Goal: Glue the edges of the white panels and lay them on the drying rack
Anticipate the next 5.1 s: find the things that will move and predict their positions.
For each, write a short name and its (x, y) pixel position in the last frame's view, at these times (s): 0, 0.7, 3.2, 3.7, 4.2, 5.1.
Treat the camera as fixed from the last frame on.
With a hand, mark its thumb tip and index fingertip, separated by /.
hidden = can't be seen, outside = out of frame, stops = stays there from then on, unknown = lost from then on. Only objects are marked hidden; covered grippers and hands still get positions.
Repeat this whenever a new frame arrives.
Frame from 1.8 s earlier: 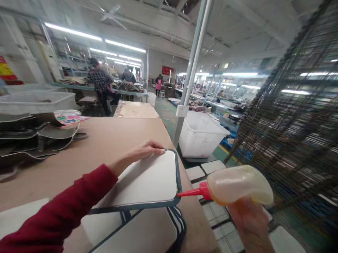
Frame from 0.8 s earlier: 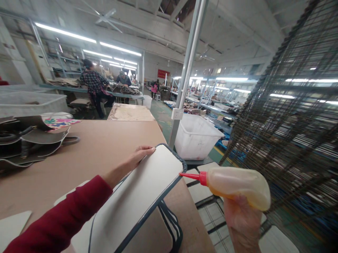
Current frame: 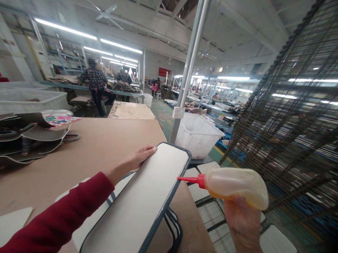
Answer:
squeeze glue bottle with red nozzle: (233, 185) (228, 184) hidden hidden (226, 197) (223, 196)
white panel with dark border: (138, 201) (142, 202) (152, 178) (151, 172) (151, 167) (159, 159)
left hand: (161, 150)/(156, 153) (163, 150)/(159, 153) (157, 138)/(161, 139) unknown

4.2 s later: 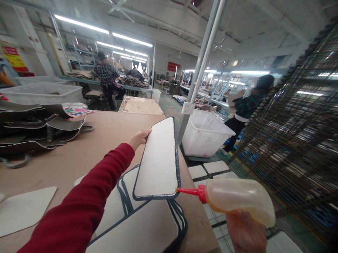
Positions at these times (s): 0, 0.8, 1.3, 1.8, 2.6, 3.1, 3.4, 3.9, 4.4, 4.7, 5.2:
squeeze glue bottle with red nozzle: (237, 197) (234, 196) (249, 186) (247, 166) (192, 172) (215, 165) (198, 173) (268, 162) (262, 160) (264, 163) (270, 171)
white panel with dark border: (158, 160) (167, 154) (167, 156) (163, 173) (174, 144) (200, 146) (181, 157) (167, 170) (163, 173) (162, 173) (159, 173)
left hand: (153, 130)/(156, 130) (149, 130)/(151, 132) (150, 129)/(152, 131) (157, 135)/(157, 136) (147, 147)/(151, 140) (150, 148)/(146, 141) (183, 146)/(184, 137) (172, 155)/(179, 151) (170, 158)/(175, 155) (168, 157)/(174, 154) (165, 156)/(173, 153)
right hand: (235, 205)/(244, 200) (236, 200)/(246, 190) (255, 189)/(248, 179) (255, 166)/(253, 158) (201, 176)/(197, 172) (222, 165)/(218, 162) (207, 172)/(202, 167) (277, 165)/(270, 156) (270, 162)/(271, 151) (275, 166)/(271, 152) (281, 176)/(273, 152)

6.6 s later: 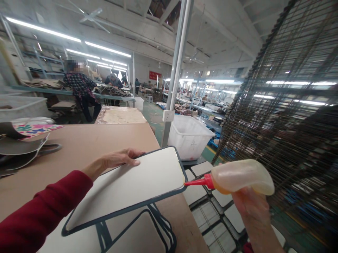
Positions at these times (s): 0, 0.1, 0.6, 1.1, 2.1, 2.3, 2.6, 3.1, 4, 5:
squeeze glue bottle with red nozzle: (240, 176) (240, 177) (242, 180) (237, 179) (227, 179) (226, 179) (224, 181) (222, 183) (216, 188) (210, 163)
white panel with dark border: (133, 187) (134, 187) (138, 190) (141, 192) (144, 190) (145, 190) (147, 189) (150, 183) (155, 174) (159, 173)
left hand: (141, 165)/(152, 159) (141, 165)/(152, 158) (145, 166)/(153, 157) (148, 167)/(154, 158) (149, 164)/(156, 156) (150, 163)/(156, 155) (151, 161)/(156, 154) (154, 158)/(157, 152) (156, 150)/(158, 146) (159, 150)/(158, 147)
right hand: (244, 182)/(243, 165) (243, 181)/(245, 167) (244, 182)/(251, 173) (237, 180)/(242, 173) (229, 183)/(233, 177) (227, 183)/(233, 176) (225, 185)/(229, 178) (222, 185)/(229, 175) (218, 192)/(219, 178) (212, 166)/(216, 155)

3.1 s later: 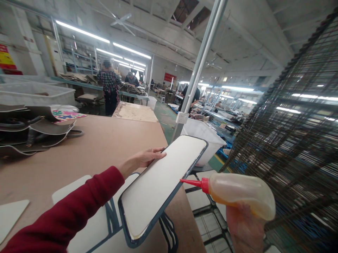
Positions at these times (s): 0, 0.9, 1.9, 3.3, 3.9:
squeeze glue bottle with red nozzle: (239, 193) (231, 196) (226, 171) (337, 243) outside
white panel with dark border: (161, 180) (166, 171) (169, 171) (225, 209) outside
left hand: (168, 156)/(170, 151) (171, 149)/(172, 146) (173, 150)/(170, 146) (226, 187)/(229, 177) (281, 226)/(273, 210)
right hand: (239, 195)/(247, 186) (233, 201)/(235, 187) (230, 173)/(233, 164) outside outside

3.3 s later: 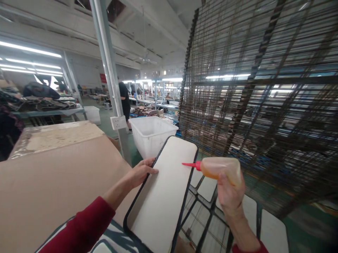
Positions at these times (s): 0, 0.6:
squeeze glue bottle with red nozzle: (219, 169) (244, 198)
white panel with dark border: (163, 193) (201, 198)
left hand: (159, 173)/(164, 162) (198, 178)/(196, 169)
right hand: (218, 176)/(226, 168) (249, 199)/(250, 185)

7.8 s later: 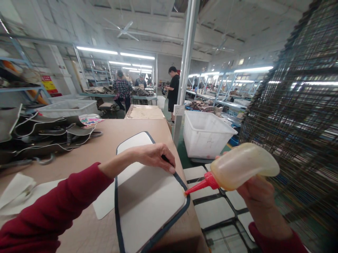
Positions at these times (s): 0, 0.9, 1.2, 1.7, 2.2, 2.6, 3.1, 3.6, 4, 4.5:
squeeze glue bottle with red nozzle: (241, 167) (236, 161) (231, 161) (226, 162) (224, 165) (224, 168) (228, 171) (228, 172) (225, 170) (223, 158)
white panel with dark border: (148, 205) (141, 191) (138, 190) (136, 188) (135, 185) (133, 181) (132, 179) (131, 180) (135, 185) (137, 187)
left hand: (178, 175)/(172, 178) (165, 157)/(155, 160) (163, 156)/(154, 161) (161, 154)/(154, 159) (160, 153)/(153, 157) (159, 152)/(152, 156) (155, 150)/(150, 154) (150, 145)/(147, 151) (150, 146)/(146, 152) (148, 148)/(145, 155)
right hand: (247, 171)/(238, 152) (238, 164)/(242, 148) (233, 166)/(234, 150) (231, 166)/(228, 149) (228, 169)/(224, 151) (229, 171)/(223, 149) (230, 175)/(227, 157) (228, 174)/(235, 160) (223, 172)/(232, 166) (222, 159)/(230, 154)

